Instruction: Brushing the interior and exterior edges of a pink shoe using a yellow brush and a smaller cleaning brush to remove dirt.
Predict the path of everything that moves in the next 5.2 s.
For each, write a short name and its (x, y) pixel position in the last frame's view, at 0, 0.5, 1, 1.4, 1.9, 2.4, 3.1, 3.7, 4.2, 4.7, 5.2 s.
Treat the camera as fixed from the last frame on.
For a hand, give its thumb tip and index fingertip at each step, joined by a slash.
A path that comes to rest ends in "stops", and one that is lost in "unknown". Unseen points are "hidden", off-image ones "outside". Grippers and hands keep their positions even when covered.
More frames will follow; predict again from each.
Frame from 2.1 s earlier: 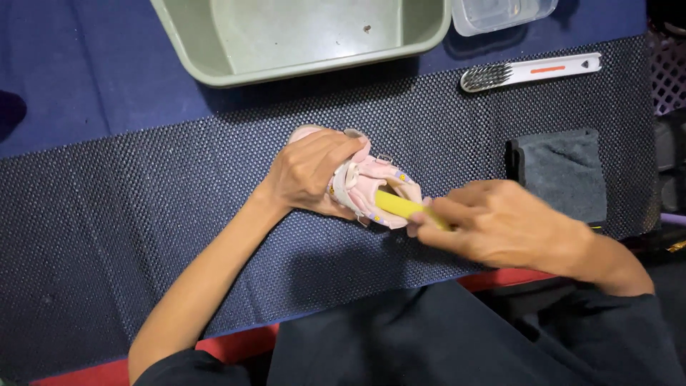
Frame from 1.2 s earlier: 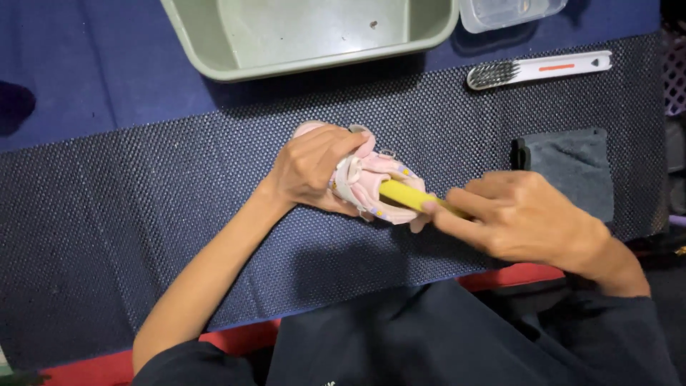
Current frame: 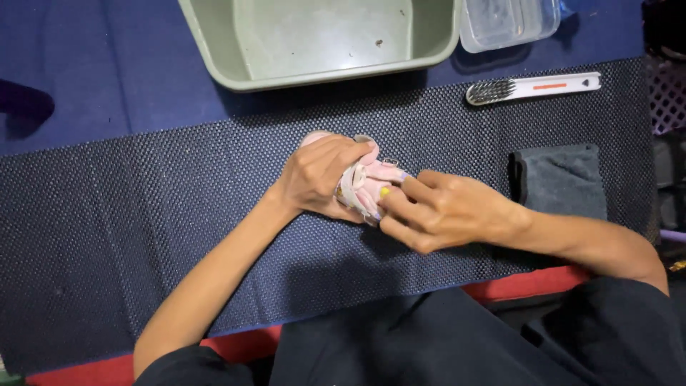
yellow brush: (386, 193) (389, 199) (394, 199) (394, 197) (400, 204) (397, 205) (394, 203) (413, 198) (415, 197) (422, 209) (418, 214)
right hand: (399, 209)/(393, 214) (401, 226)/(401, 222) (406, 224)/(406, 221) (404, 211)/(397, 209) (416, 206)/(414, 197) (409, 209)/(422, 204) (405, 206)/(408, 197) (433, 207)/(446, 196) (432, 198)/(436, 186) (472, 217)/(455, 208) (452, 267)/(414, 231)

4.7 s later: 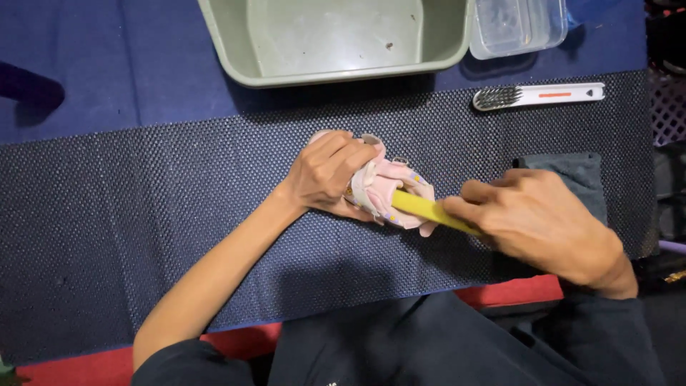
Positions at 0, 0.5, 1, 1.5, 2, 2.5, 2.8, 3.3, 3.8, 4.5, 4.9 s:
small pink shoe: (373, 181) (374, 181) (378, 181) (376, 182) (380, 180) (381, 179) (382, 179) (378, 180) (378, 178) (380, 181) (392, 187)
yellow brush: (427, 209) (424, 213) (431, 189) (408, 192) (420, 204) (405, 188) (408, 186) (401, 180) (407, 193) (446, 185) (553, 137)
left hand: (381, 226)/(375, 151) (383, 225)/(377, 154) (383, 221)/(386, 146) (386, 236)/(396, 127) (390, 192)/(394, 154) (375, 177)/(374, 149) (375, 177)/(378, 138) (380, 179)/(384, 143) (381, 192)/(384, 147) (383, 182)/(393, 146) (412, 188)/(401, 148)
right hand: (476, 219)/(459, 210) (457, 266)/(419, 230) (451, 176)/(433, 179) (399, 178)/(396, 180) (467, 180)/(443, 209) (405, 181)/(388, 178) (399, 169)/(388, 166) (399, 157)/(392, 166) (402, 194)/(397, 187) (467, 163)/(469, 183) (583, 162)/(623, 122)

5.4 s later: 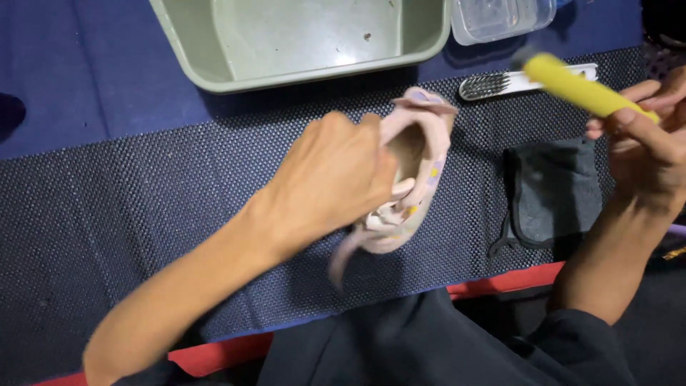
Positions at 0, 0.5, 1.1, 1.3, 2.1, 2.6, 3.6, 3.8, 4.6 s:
small pink shoe: (409, 174) (359, 162) (375, 199) (376, 196) (394, 205) (391, 204) (395, 206) (395, 209) (390, 205)
yellow brush: (584, 92) (547, 110) (516, 181) (437, 206) (384, 214) (379, 212) (468, 197) (494, 168) (397, 219)
left hand: (377, 149)/(363, 154) (343, 145)/(358, 86) (355, 227)/(314, 183) (359, 235)/(338, 161) (375, 220)/(361, 186) (375, 221)/(359, 185) (387, 246)/(362, 190) (382, 255)/(357, 192) (354, 237)/(346, 231)
right hand: (620, 111)/(652, 106) (586, 109)/(586, 102) (541, 185)/(559, 178) (454, 211)/(474, 206) (408, 231)/(407, 209) (404, 224)/(400, 214) (490, 233)/(486, 183) (509, 192)/(508, 148) (433, 227)/(419, 219)

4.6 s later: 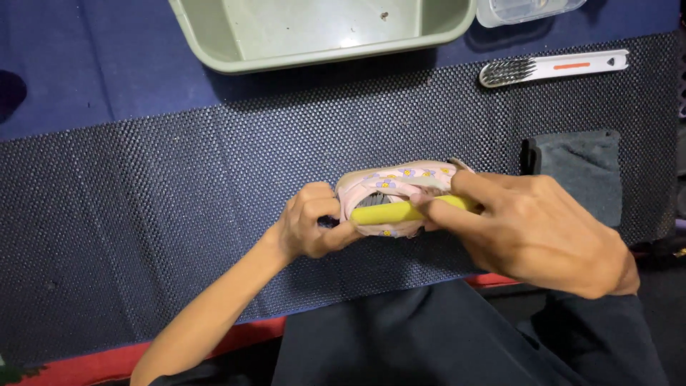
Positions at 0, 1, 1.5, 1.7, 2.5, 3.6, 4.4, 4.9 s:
yellow brush: (413, 210) (417, 218) (408, 208) (403, 203) (382, 202) (550, 56) outside outside
left hand: (365, 227)/(357, 222) (362, 221)/(350, 217) (373, 223)/(358, 185) (374, 221)/(359, 174) (372, 223)/(372, 169) (380, 219)/(370, 167) stops
right hand: (450, 220)/(436, 211) (467, 262)/(428, 219) (447, 240)/(412, 203) (438, 230)/(401, 200) (427, 214)/(396, 202) (593, 52)/(568, 38) (583, 43)/outside (563, 11)/outside

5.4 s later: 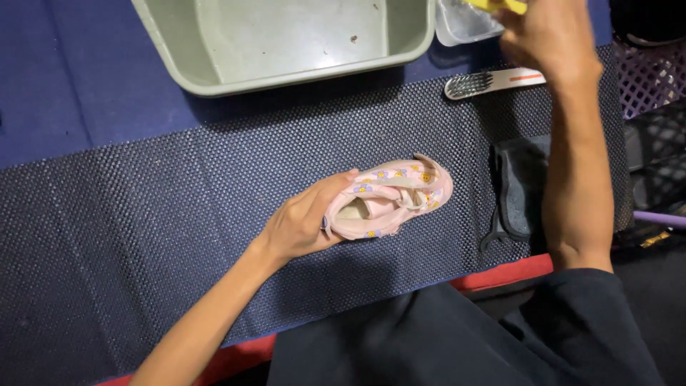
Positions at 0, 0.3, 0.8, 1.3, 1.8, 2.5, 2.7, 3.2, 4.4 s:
yellow brush: (502, 4) outside outside hidden hidden outside (544, 6) (604, 22) (544, 62)
right hand: (503, 14)/outside (498, 3)/outside outside outside/(574, 4) unknown

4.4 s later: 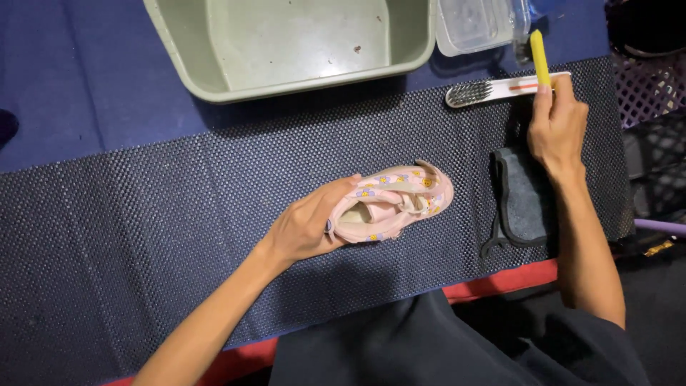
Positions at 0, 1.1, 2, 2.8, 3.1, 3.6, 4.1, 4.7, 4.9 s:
yellow brush: (541, 71) (571, 24) (557, 15) (628, 173) (551, 174) (589, 183) (549, 177) (561, 169) (541, 155)
right hand: (547, 83)/(545, 98) (567, 52)/(567, 54) (562, 45)/(558, 53) (646, 172)/(632, 171) (558, 161)/(586, 192) (576, 157)/(583, 175) (549, 154)/(574, 177) (576, 139)/(570, 146) (556, 130)/(560, 137)

